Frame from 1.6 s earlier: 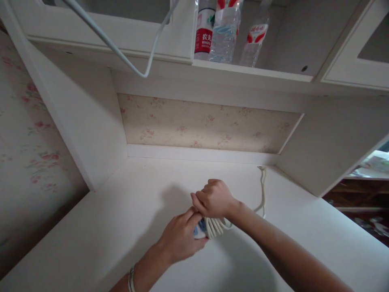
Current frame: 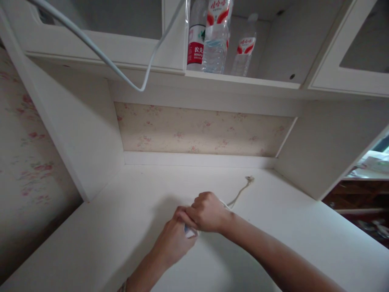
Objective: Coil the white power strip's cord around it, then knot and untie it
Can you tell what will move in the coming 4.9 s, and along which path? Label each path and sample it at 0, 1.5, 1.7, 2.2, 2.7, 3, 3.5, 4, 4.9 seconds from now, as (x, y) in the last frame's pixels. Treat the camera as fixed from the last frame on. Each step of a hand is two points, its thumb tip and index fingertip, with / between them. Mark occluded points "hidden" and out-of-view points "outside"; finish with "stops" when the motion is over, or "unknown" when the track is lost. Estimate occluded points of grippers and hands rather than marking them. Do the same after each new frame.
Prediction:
white power strip with cord: (191, 230) (193, 225) (194, 229) (203, 238) (188, 215) (175, 204) (198, 224) (190, 209) (181, 212)
left hand: (193, 234)/(195, 222) (189, 238)/(195, 225) (185, 241)/(192, 225) (192, 253)/(201, 234) (175, 224)/(181, 206) (165, 213)/(170, 198) (186, 238)/(196, 221) (178, 219)/(186, 205) (179, 222)/(181, 216)
right hand: (182, 213)/(194, 214) (202, 230)/(209, 236) (202, 225)/(209, 231) (192, 204)/(202, 210) (201, 208)/(204, 218) (205, 223)/(210, 231) (193, 182)/(199, 188) (196, 202)/(197, 205) (182, 217)/(180, 222)

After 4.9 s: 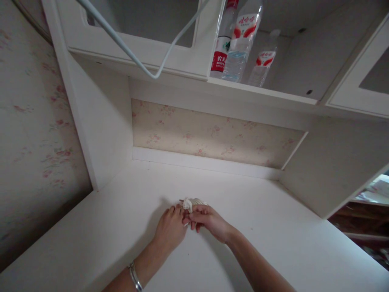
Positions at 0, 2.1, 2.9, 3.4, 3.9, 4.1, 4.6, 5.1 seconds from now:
white power strip with cord: (187, 211) (209, 221) (206, 216) (203, 220) (205, 221) (204, 223) (206, 230) (209, 228)
left hand: (183, 220)/(186, 215) (211, 229)/(202, 207) (212, 229)/(205, 209) (211, 233)/(205, 213) (213, 232)/(206, 215) (211, 234)/(206, 218) (211, 238)/(208, 223) (214, 232)/(211, 228)

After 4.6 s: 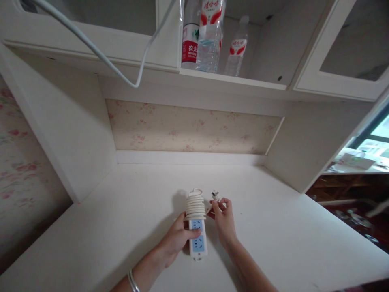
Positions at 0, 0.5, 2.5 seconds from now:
white power strip with cord: (196, 223) (199, 220) (246, 180)
left hand: (201, 230)/(197, 216) (203, 224)/(201, 220) (204, 235)/(207, 243)
right hand: (215, 202)/(218, 202) (208, 207)/(207, 200) (243, 183)/(248, 174)

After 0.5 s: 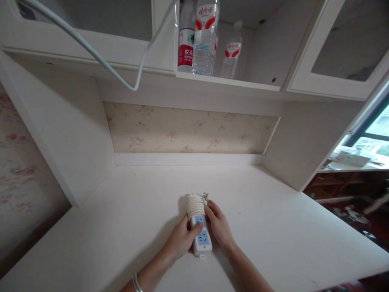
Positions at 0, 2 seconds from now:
white power strip with cord: (198, 221) (245, 180)
left hand: (203, 224)/(201, 220) (204, 235)/(207, 243)
right hand: (207, 207)/(206, 201) (242, 182)/(246, 174)

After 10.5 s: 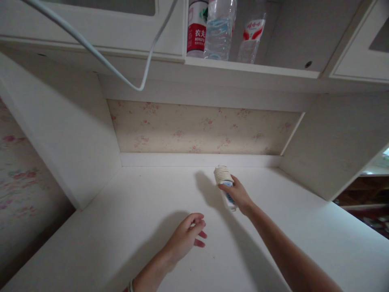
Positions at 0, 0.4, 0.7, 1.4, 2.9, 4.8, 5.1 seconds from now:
white power strip with cord: (226, 187) (192, 210) (196, 215) (191, 211) (187, 224) (171, 198) (193, 243)
left hand: (205, 221)/(205, 218) (200, 225)/(197, 210) (199, 222)/(200, 215) (187, 217)/(190, 217) (173, 230)/(183, 226) (162, 207)/(165, 208) (173, 245)/(187, 234)
right hand: (221, 185)/(226, 176) (193, 207)/(198, 194) (202, 203)/(204, 199) (218, 195)/(218, 199) (213, 199)/(212, 189) (215, 198)/(210, 198) (205, 207)/(201, 207)

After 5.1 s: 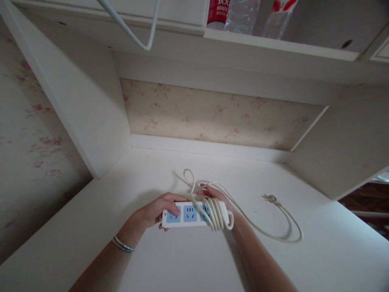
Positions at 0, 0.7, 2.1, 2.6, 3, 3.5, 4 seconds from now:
white power strip with cord: (194, 214) (170, 174) (181, 189) (180, 196) (162, 177) (165, 167) (178, 211)
left hand: (178, 212)/(190, 206) (166, 177)/(168, 175) unknown
right hand: (209, 187)/(205, 187) (228, 179)/(227, 180) (212, 184)/(208, 185) (217, 181)/(216, 179) (229, 178)/(230, 178) (210, 186)/(205, 189) (210, 186)/(203, 183)

